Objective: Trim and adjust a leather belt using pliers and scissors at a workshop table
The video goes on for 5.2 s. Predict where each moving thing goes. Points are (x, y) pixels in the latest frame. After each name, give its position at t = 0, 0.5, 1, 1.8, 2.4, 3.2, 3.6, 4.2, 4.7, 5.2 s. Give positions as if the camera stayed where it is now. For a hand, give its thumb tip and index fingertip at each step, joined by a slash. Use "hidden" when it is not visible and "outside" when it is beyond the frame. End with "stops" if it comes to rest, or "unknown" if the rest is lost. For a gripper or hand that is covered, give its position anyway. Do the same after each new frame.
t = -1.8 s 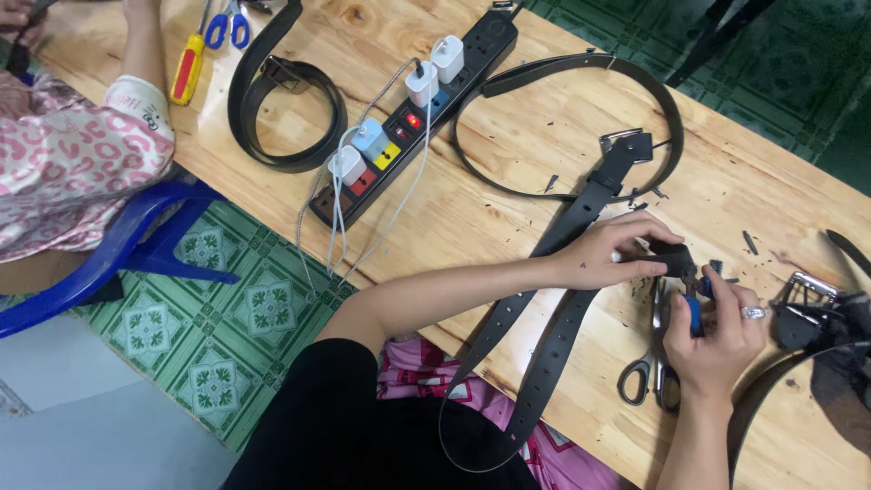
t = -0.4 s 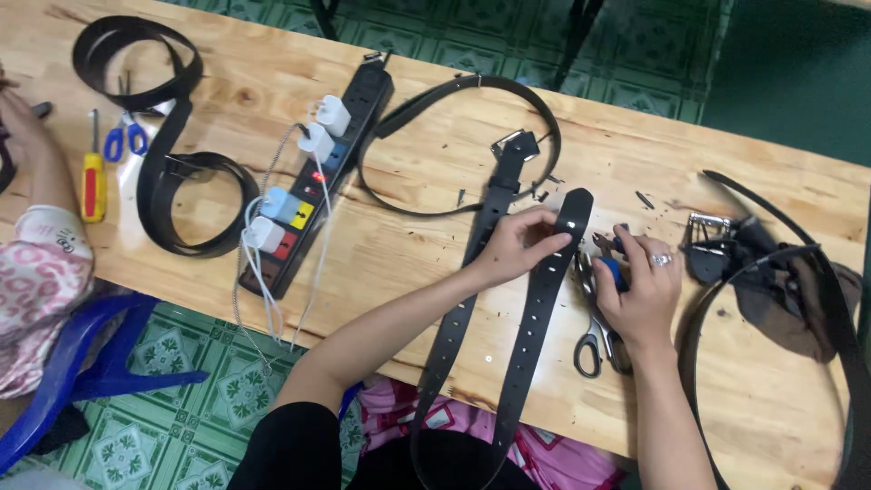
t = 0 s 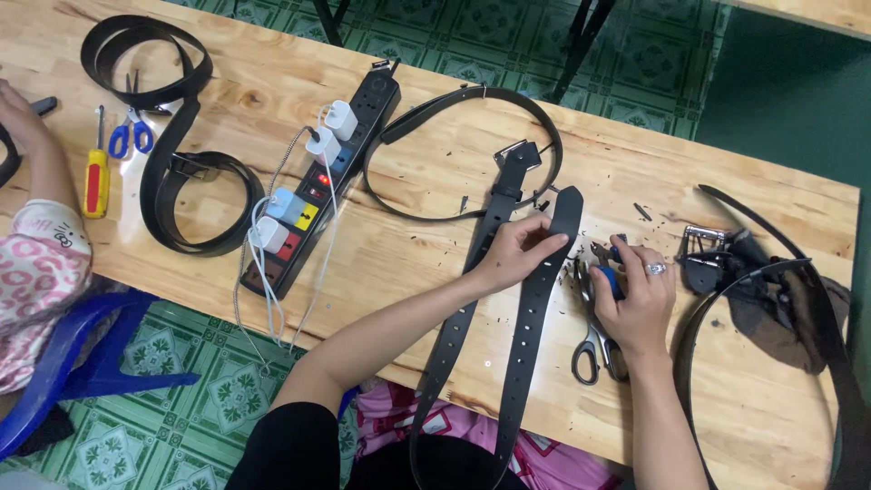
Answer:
black leather belt with punched holes: (528, 331) (528, 331) (526, 332) (510, 330) (508, 337) (523, 336) (526, 334) (531, 340) (526, 333) (508, 336)
blue-handled cutting pliers: (611, 269) (611, 271) (608, 271) (604, 273) (601, 274) (600, 272) (600, 271) (618, 270) (625, 266) (633, 262)
left hand: (565, 237)/(561, 244) (566, 237)/(565, 244) (561, 241)/(565, 231) (564, 239)/(565, 245) (558, 240)/(560, 247) (561, 246)/(565, 226) (566, 249)/(572, 226) (568, 260)/(578, 220) (568, 246)/(586, 223) (563, 245)/(592, 227)
right hand: (591, 265)/(614, 238) (591, 266)/(612, 237) (588, 268)/(609, 240) (588, 267)/(608, 239) (584, 271)/(601, 241) (583, 266)/(603, 241) (585, 266)/(602, 240) (605, 265)/(615, 242) (617, 260)/(621, 236) (624, 257)/(632, 235)

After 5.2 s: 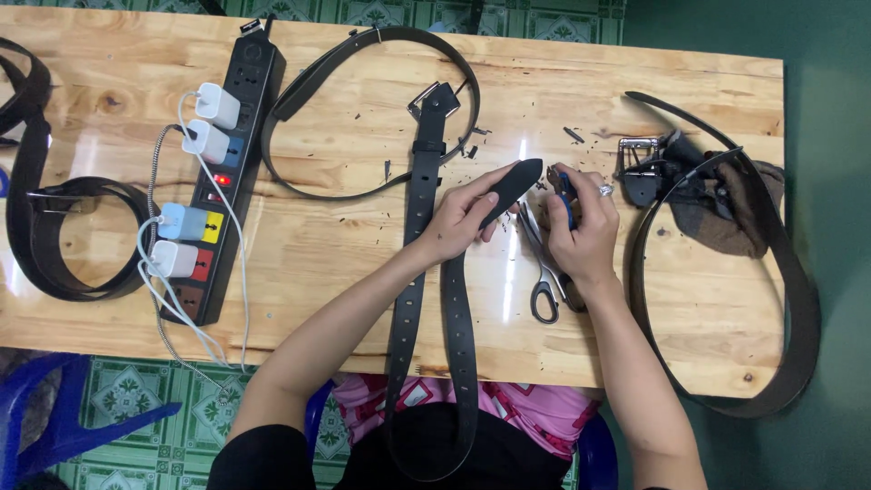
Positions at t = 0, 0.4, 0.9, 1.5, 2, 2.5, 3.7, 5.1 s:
black leather belt with punched holes: (456, 302) (453, 305) (450, 311) (452, 305) (453, 306) (452, 309) (480, 286) (480, 286)
blue-handled cutting pliers: (563, 196) (560, 194) (561, 197) (565, 201) (561, 199) (554, 197) (535, 220) (534, 224)
left hand: (492, 193)/(517, 167) (495, 194)/(518, 168) (496, 200)/(516, 175) (496, 198)/(517, 174) (494, 197)/(515, 174) (498, 201)/(513, 174) (496, 187)/(495, 164) (497, 191)/(496, 169)
right hand: (553, 193)/(558, 167) (547, 194)/(554, 166) (553, 197)/(550, 174) (554, 195)/(553, 179) (549, 197)/(550, 175) (544, 196)/(545, 176) (518, 218)/(529, 183) (518, 222)/(527, 194)

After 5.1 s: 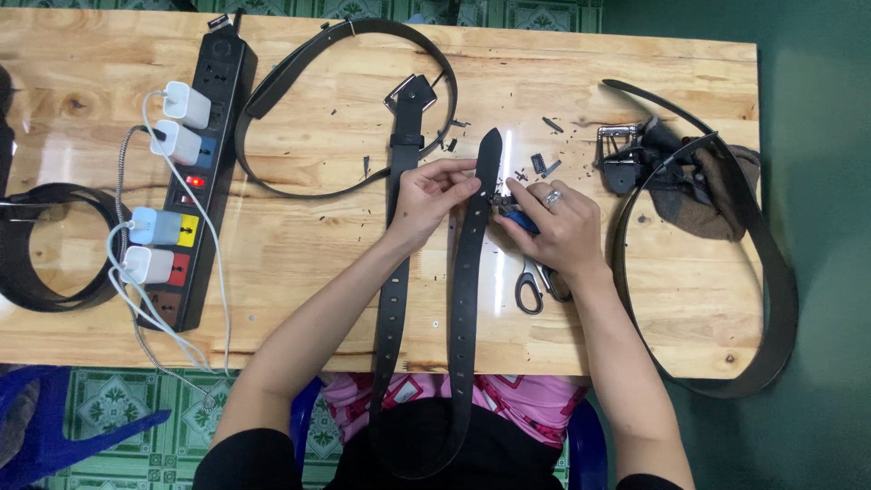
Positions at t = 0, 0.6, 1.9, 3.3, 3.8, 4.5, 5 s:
black leather belt with punched holes: (465, 279) (469, 286) (475, 288) (476, 288) (477, 286) (481, 281) (484, 279)
blue-handled cutting pliers: (516, 215) (524, 208) (510, 219) (530, 205) (531, 205) (535, 199) (534, 198)
left hand: (479, 183)/(476, 160) (488, 204)/(477, 159) (486, 196)/(486, 191) (483, 190)/(488, 188) (486, 192)/(489, 187) (482, 189)/(482, 190) (499, 228)/(496, 212)
right hand: (500, 214)/(508, 185) (507, 202)/(522, 174) (492, 215)/(502, 184) (511, 198)/(530, 171) (511, 198)/(530, 171) (515, 194)/(538, 167) (512, 192)/(536, 165)

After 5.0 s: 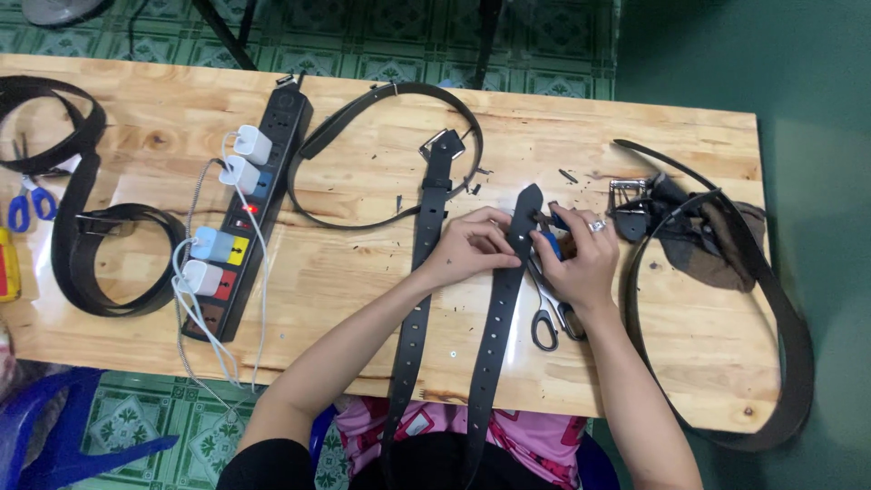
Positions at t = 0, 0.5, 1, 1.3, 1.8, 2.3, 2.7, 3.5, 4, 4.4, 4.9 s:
black leather belt with punched holes: (501, 309) (498, 319) (502, 312) (518, 309) (526, 305) (527, 304) (515, 299) (489, 290) (493, 299) stops
blue-handled cutting pliers: (550, 235) (552, 232) (554, 235) (567, 226) (563, 222) (570, 225) (560, 229) (549, 243) stops
left hand: (517, 262)/(514, 247) (516, 276)/(515, 258) (517, 259)/(514, 245) (513, 235)/(508, 228) (483, 331)/(493, 336) (509, 230)/(525, 231) (517, 261)/(519, 246) (497, 220)/(506, 201) (507, 238)/(507, 205) (505, 234)/(504, 208) (502, 229)/(502, 206)
right hand: (529, 230)/(552, 206) (536, 229)/(556, 210) (551, 236)/(544, 220) (557, 226)/(550, 211) (552, 221)/(551, 207) (562, 222)/(555, 207) (567, 225)/(550, 206) (535, 243)/(556, 242) (530, 234)/(548, 235) (528, 239)/(549, 249) (531, 240)/(558, 257)

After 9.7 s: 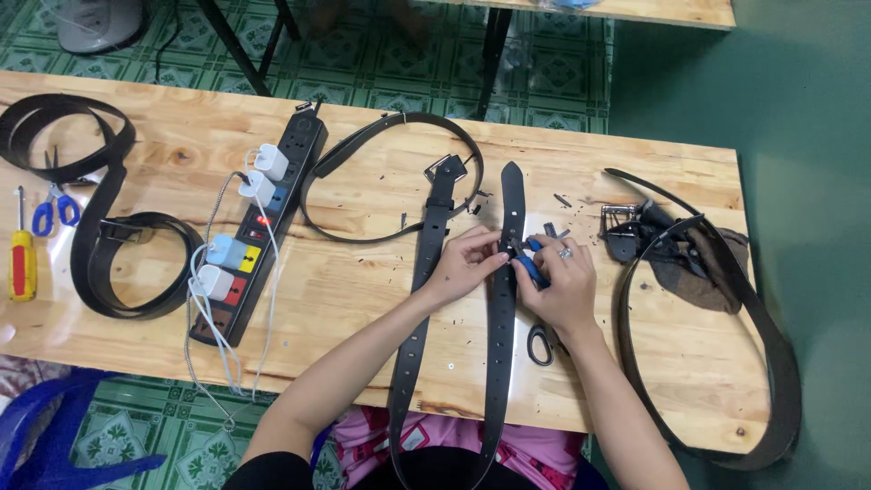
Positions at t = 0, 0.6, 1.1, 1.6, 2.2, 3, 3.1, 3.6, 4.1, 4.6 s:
blue-handled cutting pliers: (528, 260) (527, 259) (530, 258) (529, 257) (538, 254) (542, 254) (549, 250) (538, 253) stops
right hand: (517, 257)/(539, 271) (516, 257)/(538, 269) (516, 255)/(539, 267) (516, 253)/(540, 267) (527, 248)/(548, 261) (528, 250)/(557, 251) (534, 245)/(563, 244) (524, 249)/(550, 248) (524, 249)/(549, 249) (522, 251)/(552, 255)

